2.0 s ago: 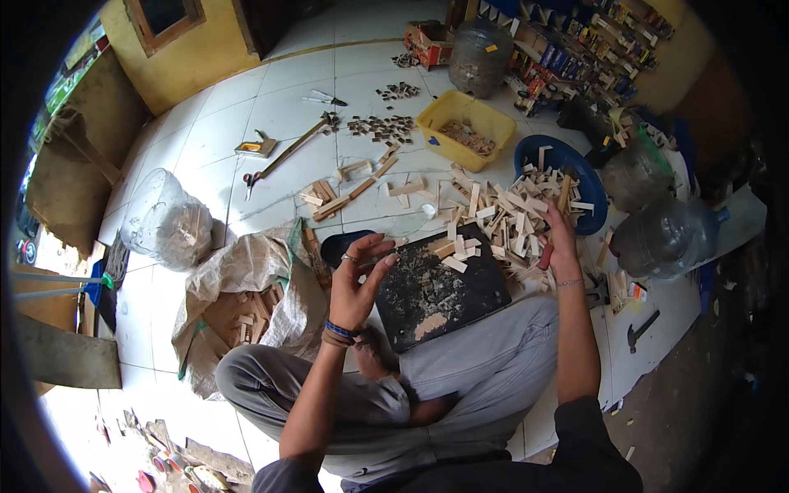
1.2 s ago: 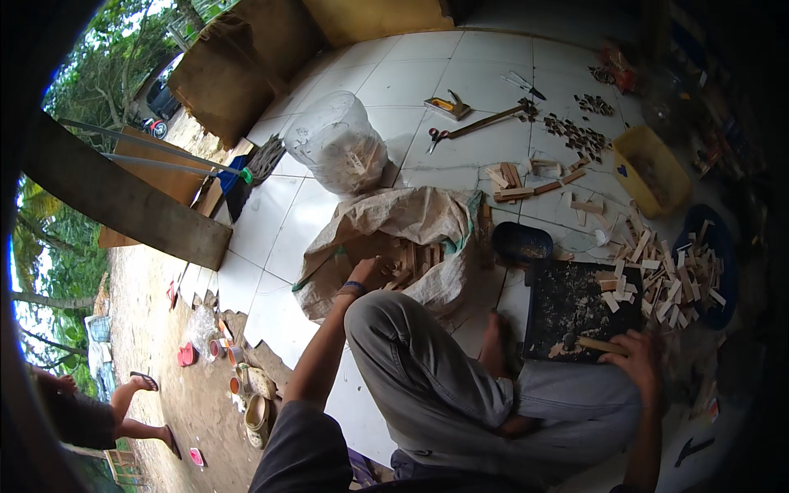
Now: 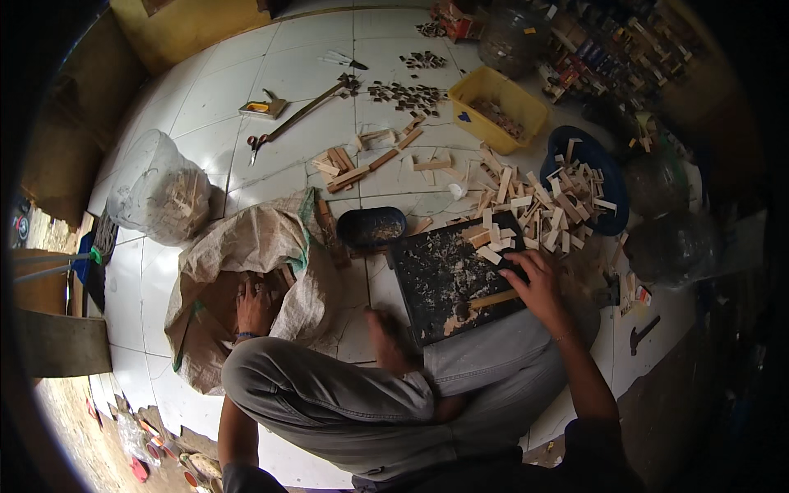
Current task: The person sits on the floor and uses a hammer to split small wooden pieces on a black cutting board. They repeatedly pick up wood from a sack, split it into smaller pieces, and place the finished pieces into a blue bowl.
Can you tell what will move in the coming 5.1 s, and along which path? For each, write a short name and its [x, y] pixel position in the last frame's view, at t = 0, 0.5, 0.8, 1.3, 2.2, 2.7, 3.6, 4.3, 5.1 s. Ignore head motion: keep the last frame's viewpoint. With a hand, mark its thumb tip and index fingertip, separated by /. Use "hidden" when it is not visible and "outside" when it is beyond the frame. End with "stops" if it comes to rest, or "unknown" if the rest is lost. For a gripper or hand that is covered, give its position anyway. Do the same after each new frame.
wooden-handled hammer with red grip: [501, 297] [521, 303] stops
small pale wooden block: hidden [216, 244] [423, 282] [443, 295] [453, 302] [455, 301] [417, 297] [401, 297] [417, 302]
thin pale wooden strip: hidden [486, 256] [459, 297] [475, 295] [497, 226] [488, 214] [448, 298] [432, 292] [446, 307]
short pale wooden slat: hidden hidden hidden hidden hidden hidden [444, 285] [437, 301] hidden
left hand: [271, 297]/[263, 286] [212, 256]/[201, 231] [420, 298]/[420, 273] [446, 308]/[442, 287] [456, 311]/[458, 291] [460, 312]/[460, 289] [440, 297]/[439, 284] [434, 297]/[429, 288] [447, 307]/[446, 304]
right hand: [504, 273]/[509, 258] [494, 264]/[502, 258] [468, 310]/[463, 287] [479, 294]/[473, 285] [493, 219]/[503, 212] [488, 200]/[491, 200] [445, 280]/[444, 273] [451, 294]/[444, 287] [448, 329]/[448, 286]

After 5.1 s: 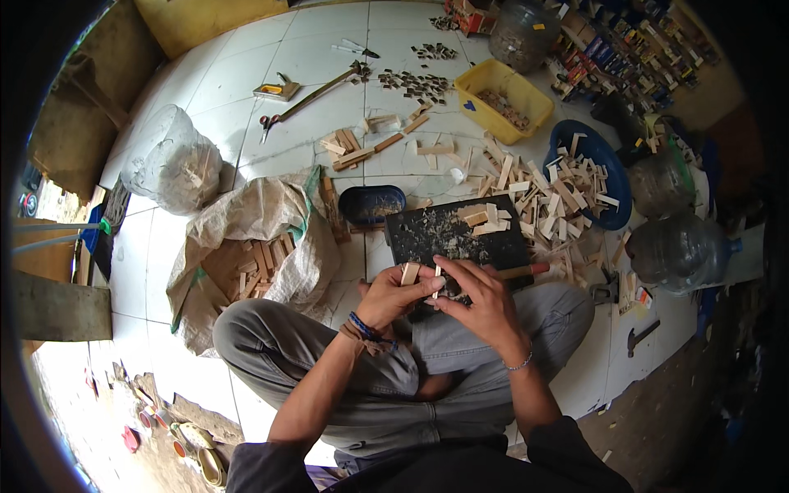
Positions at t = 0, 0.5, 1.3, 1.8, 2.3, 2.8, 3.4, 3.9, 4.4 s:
small pale wooden block: [409, 274] [406, 273] [422, 264] [447, 280] [444, 280] [447, 278] [446, 276] [441, 279] [439, 275]
thin pale wooden strip: [436, 280] [435, 266] [481, 252] [458, 282] [456, 281] [457, 278] [457, 276] [454, 278] [447, 278]
left hand: [437, 279]/[438, 278] [435, 278]/[437, 265] [433, 271]/[417, 231] [449, 293]/[449, 269] [451, 293]/[450, 267] [452, 290]/[450, 269] [453, 288]/[450, 269] [428, 267]/[428, 232] [433, 227]/[436, 218]
right hand: [438, 302]/[439, 258] [435, 299]/[449, 256] [486, 265]/[491, 249] [467, 281]/[461, 278] [463, 278]/[461, 279] [463, 274]/[464, 273] [464, 273]/[463, 271] [459, 275]/[457, 273] [448, 275]/[448, 272]

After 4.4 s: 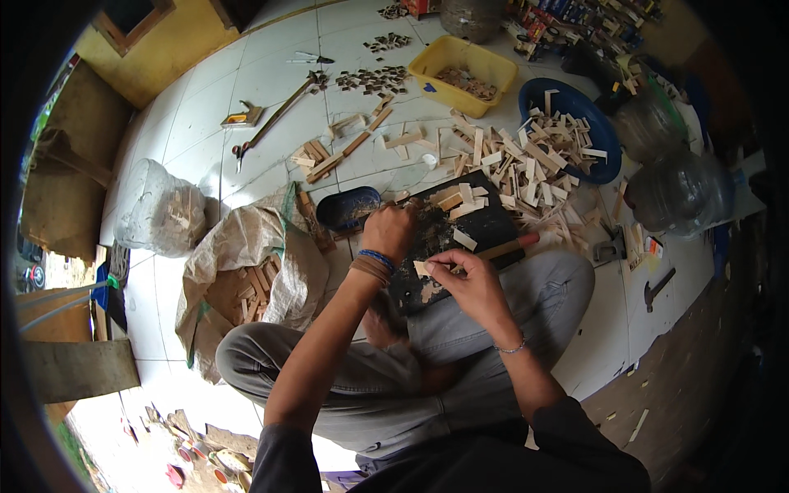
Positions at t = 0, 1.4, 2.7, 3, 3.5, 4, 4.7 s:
left hand: [411, 219]/[412, 209] [391, 242]/[393, 240] [418, 264]/[424, 252] [420, 266]/[424, 257] [415, 264]/[424, 253] [416, 266]/[425, 256] [419, 273]/[427, 261]

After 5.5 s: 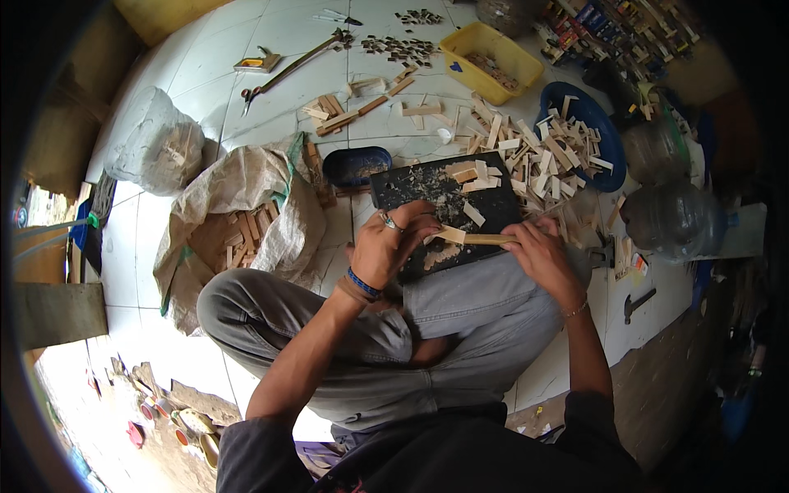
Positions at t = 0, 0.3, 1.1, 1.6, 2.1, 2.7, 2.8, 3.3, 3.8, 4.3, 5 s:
wooden-handled hammer with red grip: [497, 239] [521, 220] [494, 245] [500, 233] [462, 198] [465, 197] [464, 197] [466, 197] [459, 198] [455, 191] [457, 191]
left hand: [433, 231]/[427, 208] [434, 230]/[427, 208] [435, 231]/[425, 210] [434, 231]/[425, 210] [430, 230]/[424, 207] [446, 240]/[438, 218] [446, 239]/[437, 220] [445, 241]/[442, 220] [443, 242]/[444, 224] [443, 244]/[433, 229] [436, 236]/[436, 223]
right hand: [509, 245]/[509, 237] [541, 251]/[540, 235] [518, 279]/[509, 243] [513, 266]/[516, 230] [455, 224]/[468, 243] [461, 223]/[464, 241] [461, 223]/[464, 241] [462, 225]/[466, 240] [457, 225]/[466, 237] [449, 218]/[451, 226] [450, 211]/[449, 221]

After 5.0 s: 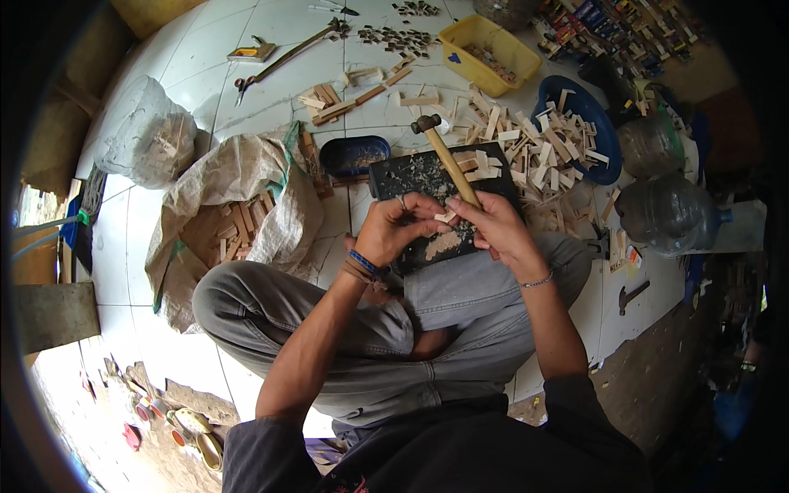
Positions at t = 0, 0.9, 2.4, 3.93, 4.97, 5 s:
wooden-handled hammer with red grip: [460, 180] [455, 175] [492, 240] [531, 241] [485, 249] [487, 248]
left hand: [438, 226]/[438, 213] [439, 229]/[440, 218] [445, 229]/[442, 221] [446, 232]/[439, 201] [442, 232]/[436, 194] [442, 232]/[437, 194]
right hand: [452, 200]/[450, 211] [447, 202]/[446, 205] [520, 277]/[509, 239] [527, 278]/[531, 241] [522, 281]/[525, 242] [520, 283]/[519, 244]

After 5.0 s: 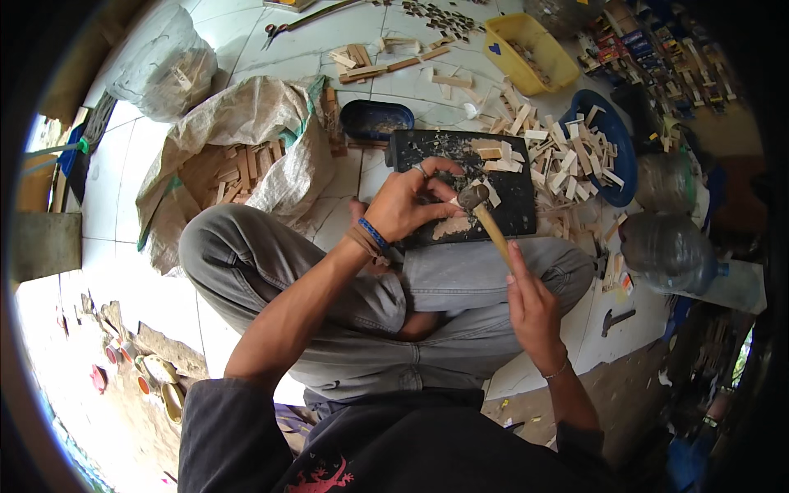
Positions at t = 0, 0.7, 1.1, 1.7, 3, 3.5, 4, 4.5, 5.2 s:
wooden-handled hammer with red grip: [498, 239] [502, 238] [544, 221] [536, 235] stops
small pale wooden block: [456, 201] [458, 201] [452, 184] hidden [449, 195] [448, 206] [458, 219] [449, 221] [444, 222]
thin pale wooden strip: [469, 191] [469, 194] [442, 205] [463, 234] [452, 213] [459, 213] [466, 218] [463, 219] [459, 221]
short pale wooden slat: [493, 194] [493, 194] [493, 194] [493, 192] [471, 209] [487, 217] stops
left hand: [456, 213]/[457, 174] [454, 212]/[457, 177] [451, 201]/[461, 166] [447, 223]/[463, 200] [444, 212]/[462, 170] [445, 204]/[465, 187] [461, 231]/[464, 208] [472, 238]/[474, 212] [472, 238]/[474, 215]
right hand: [522, 281]/[531, 242] [513, 281]/[519, 244] [549, 245]/[558, 227] [488, 206]/[494, 197] [469, 223]/[466, 207] [474, 221]/[476, 201] [490, 219]/[485, 207] [490, 217]/[486, 203] [490, 216]/[489, 200]

